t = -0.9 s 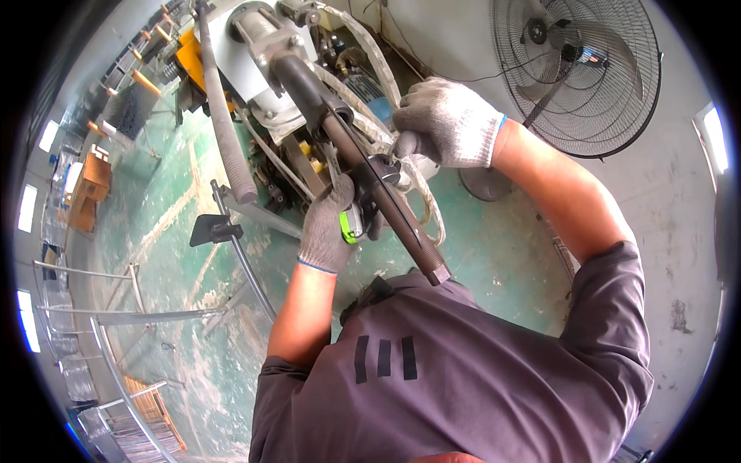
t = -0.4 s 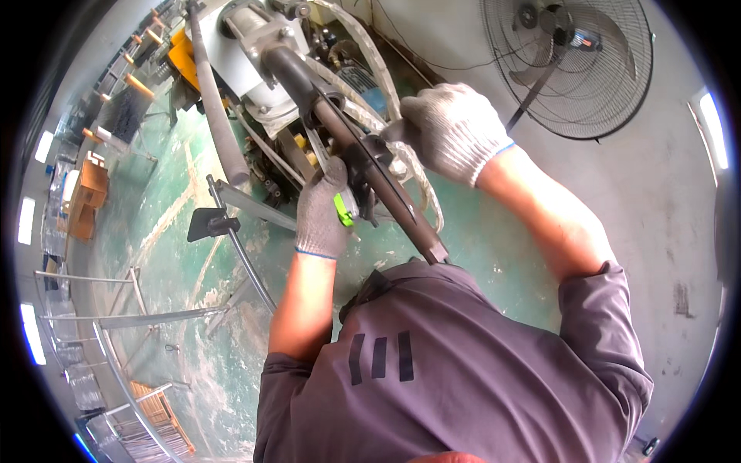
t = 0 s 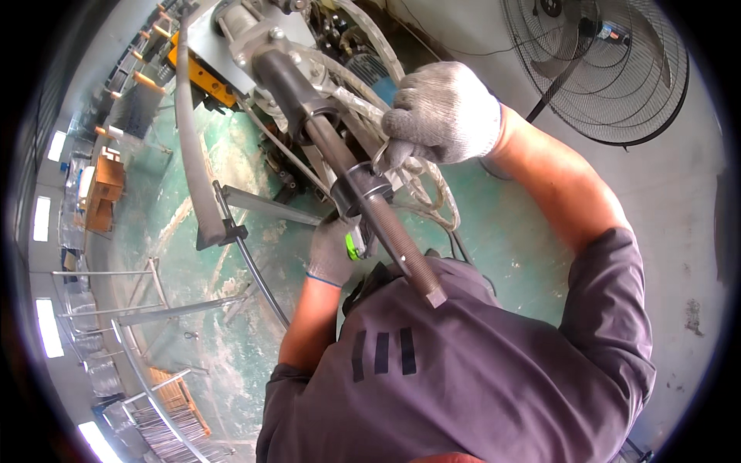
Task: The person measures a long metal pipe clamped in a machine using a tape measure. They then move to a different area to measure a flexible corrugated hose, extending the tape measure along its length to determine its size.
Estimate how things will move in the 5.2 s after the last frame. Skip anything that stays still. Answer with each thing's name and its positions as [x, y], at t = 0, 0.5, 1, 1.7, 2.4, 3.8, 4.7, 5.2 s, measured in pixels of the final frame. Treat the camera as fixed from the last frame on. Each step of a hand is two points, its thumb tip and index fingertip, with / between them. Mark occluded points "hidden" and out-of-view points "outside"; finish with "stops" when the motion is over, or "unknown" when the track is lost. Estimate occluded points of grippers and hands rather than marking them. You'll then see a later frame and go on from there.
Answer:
green and black tape measure: [355, 243] [351, 268] [366, 282] [384, 276] [489, 236] [628, 315] [560, 438] outside
metal hex key: [381, 153] [433, 51] hidden hidden [563, 242] [572, 389] [489, 436] [439, 452]
left hand: [374, 232]/[369, 211] [357, 251]/[361, 244] [372, 264]/[373, 269] [395, 257]/[393, 258] [503, 227]/[494, 227] [624, 325]/[624, 320] [552, 441]/[553, 438] outside
right hand: [401, 154]/[405, 132] [444, 65]/[436, 72] [449, 262]/[451, 265] [507, 260]/[507, 266] [564, 245]/[561, 249] [574, 389]/[568, 386] [512, 401]/[512, 392] [443, 453]/[442, 447]

